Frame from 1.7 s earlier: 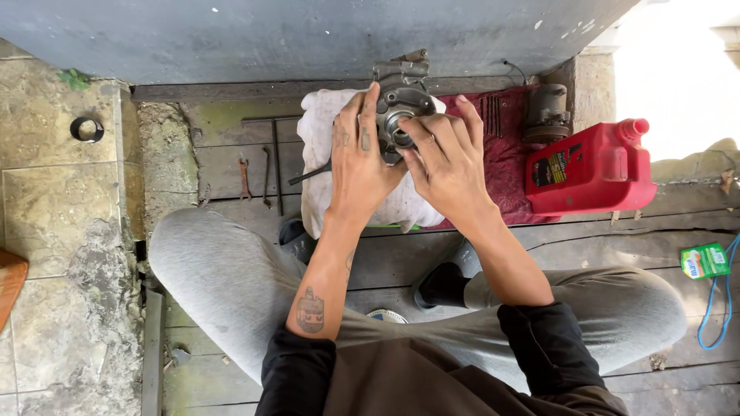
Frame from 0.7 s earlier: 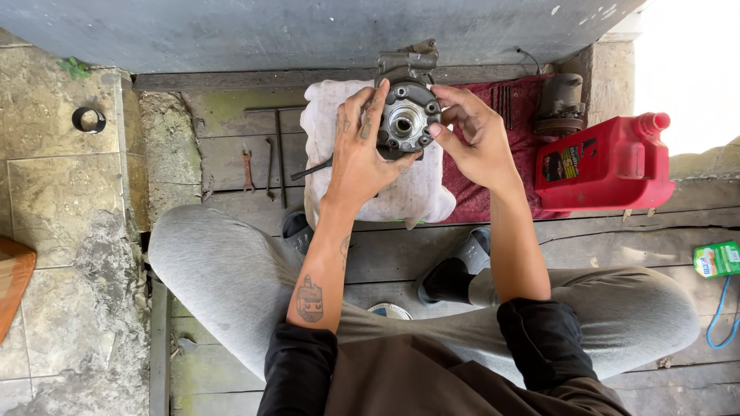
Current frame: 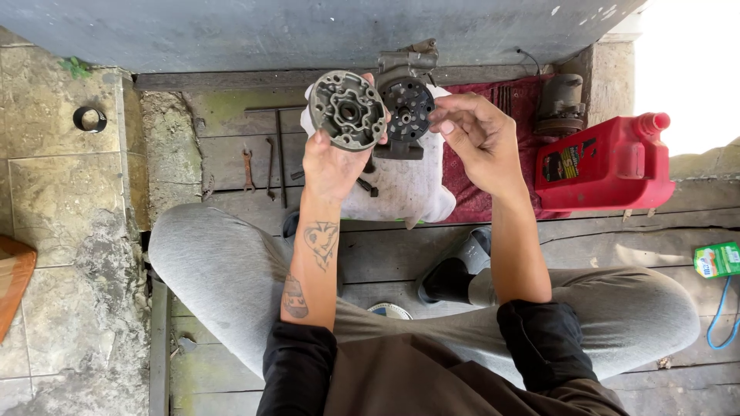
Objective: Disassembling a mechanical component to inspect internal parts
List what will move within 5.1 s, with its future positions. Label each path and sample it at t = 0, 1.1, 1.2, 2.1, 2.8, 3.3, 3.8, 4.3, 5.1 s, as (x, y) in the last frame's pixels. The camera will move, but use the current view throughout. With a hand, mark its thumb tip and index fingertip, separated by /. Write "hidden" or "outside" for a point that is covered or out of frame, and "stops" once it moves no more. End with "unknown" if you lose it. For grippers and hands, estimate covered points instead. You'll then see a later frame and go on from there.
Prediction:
round silver compressor cover: (347, 111) (357, 98) (352, 93) (336, 95) (329, 102) (330, 112) (341, 115) (355, 117) (359, 141)
left hand: (312, 128)/(362, 88) (383, 145)/(333, 64) (380, 141)/(327, 60) (286, 107)/(327, 87) (273, 101)/(332, 75) (270, 98)/(337, 102) (290, 106)/(343, 103) (338, 136)/(349, 79) (328, 125)/(359, 118)

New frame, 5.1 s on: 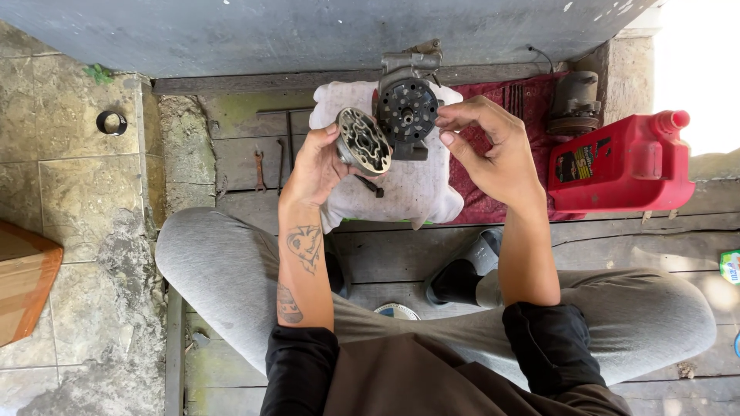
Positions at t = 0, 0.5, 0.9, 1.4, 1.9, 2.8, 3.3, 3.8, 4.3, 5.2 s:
round silver compressor cover: (363, 141) (371, 141) (372, 136) (375, 135) (381, 133) (408, 117) stops
grey metal compressor body: (408, 104) (408, 104) (408, 104) (408, 104) (408, 104) (408, 104) (408, 104) (408, 104) (403, 83) (408, 81)
left hand: (332, 126)/(364, 119) (343, 124)/(373, 121) (365, 138)/(368, 107) (378, 132)/(366, 110) (388, 125)/(361, 120) (403, 139)/(376, 129) (404, 136)/(377, 134) (404, 134)/(378, 93) (404, 137)/(379, 98) (420, 155)/(387, 93)
right hand: (440, 133)/(438, 113) (436, 140)/(431, 119) (439, 138)/(436, 116) (407, 170)/(404, 147) (406, 157)/(405, 143) (443, 116)/(439, 97) (439, 119)/(431, 88) (428, 116)/(427, 89) (429, 114)/(430, 91) (425, 134)/(428, 91)

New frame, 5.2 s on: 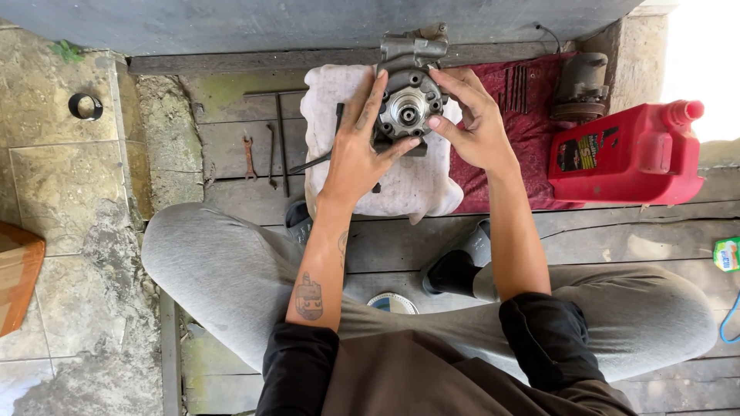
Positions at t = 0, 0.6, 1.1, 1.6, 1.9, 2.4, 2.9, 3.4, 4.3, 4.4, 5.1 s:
left hand: (420, 145)/(385, 76) (420, 149)/(383, 81) (397, 155)/(383, 83) (399, 157)/(383, 82) (406, 170)/(385, 80) (444, 139)/(392, 81) (436, 128)/(395, 77) (437, 127)/(391, 78) (433, 139)/(400, 78) (431, 140)/(403, 79) (397, 124)/(380, 75)
right hand: (425, 122)/(430, 75) (421, 141)/(426, 73) (395, 146)/(423, 70) (394, 141)/(424, 68) (395, 144)/(432, 74) (417, 127)/(431, 77) (407, 133)/(431, 84) (439, 143)/(426, 79) (426, 97)/(428, 82) stops

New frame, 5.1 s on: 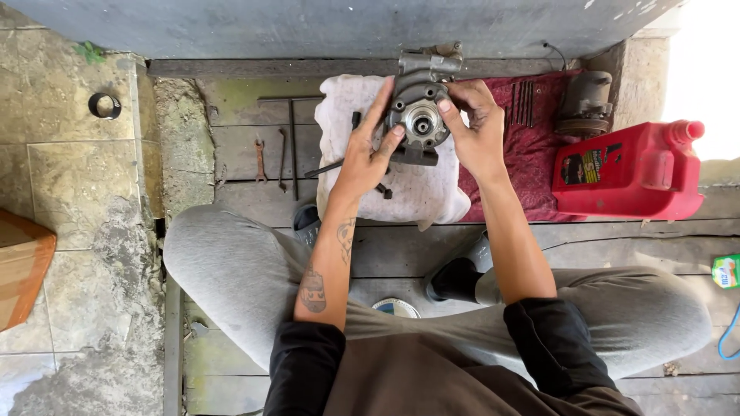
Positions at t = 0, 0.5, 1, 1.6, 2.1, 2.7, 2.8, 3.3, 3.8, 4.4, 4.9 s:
black Y-shaped socket wrench: (335, 165) (335, 165) (335, 165) (347, 159) (336, 136) (344, 125) (349, 129) (344, 135) (363, 140) (362, 125) (350, 127)
left hand: (406, 131)/(391, 84) (401, 124)/(399, 89) (402, 121)/(398, 89) (360, 146)/(325, 135) (334, 131)/(332, 128) (351, 120)/(350, 122) (356, 123)/(355, 120) (334, 123)/(343, 116) (362, 129)/(371, 118) (365, 112)/(376, 113) (351, 112)/(356, 107)
right hand: (440, 105)/(441, 89) (440, 124)/(449, 87) (420, 141)/(452, 88) (402, 145)/(444, 84) (402, 142)/(443, 85) (403, 146)/(442, 87) stops

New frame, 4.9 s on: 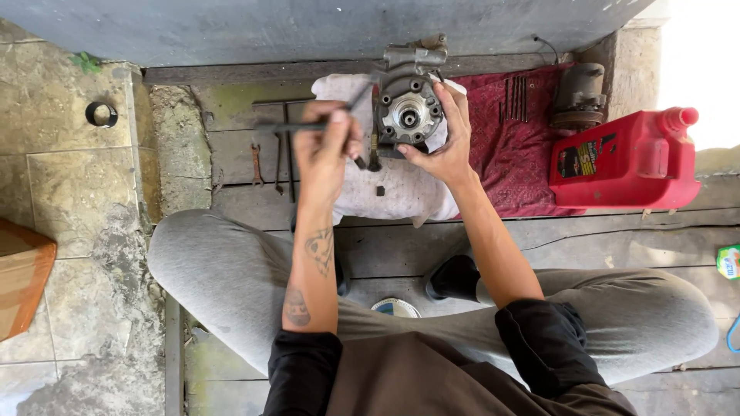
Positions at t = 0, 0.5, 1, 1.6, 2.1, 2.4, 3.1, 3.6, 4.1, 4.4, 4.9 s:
black Y-shaped socket wrench: (336, 124) (341, 121) (374, 149) (398, 170) (390, 180) (384, 183) (345, 125) (348, 117) (349, 115) (319, 109) (337, 142)
left hand: (342, 111)/(347, 107) (348, 109)/(352, 111) (398, 150)/(389, 141) (410, 163)/(404, 160) (401, 168)/(394, 167) (394, 175)/(387, 178) (355, 113)/(355, 109) (355, 108)/(356, 110) (358, 109)/(357, 111) (336, 108)/(334, 96) (337, 149)/(350, 142)
right hand: (393, 148)/(435, 84) (393, 145)/(437, 81) (393, 147)/(436, 82) (393, 151)/(432, 88) (395, 146)/(436, 83) (395, 148)/(437, 87) (390, 148)/(435, 84) (391, 150)/(436, 85) (393, 145)/(434, 86) (392, 139)/(431, 74) (398, 141)/(423, 73)

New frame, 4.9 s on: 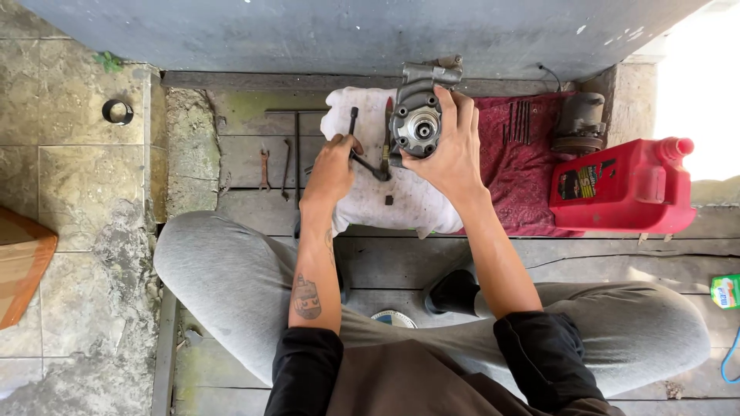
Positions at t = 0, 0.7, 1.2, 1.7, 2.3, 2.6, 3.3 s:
black Y-shaped socket wrench: (349, 151) (364, 153) stops
left hand: (347, 158)/(360, 152) (393, 160)/(389, 111) (423, 170)/(408, 96) (438, 165)/(399, 93) (439, 152)/(401, 94) (438, 152)/(401, 94) (431, 166)/(398, 102)
right hand: (408, 154)/(436, 89) (402, 157)/(436, 84) (423, 161)/(443, 93) (465, 109)/(458, 95) (438, 146)/(444, 96) (437, 145)/(444, 97) (519, 139)/(519, 141)

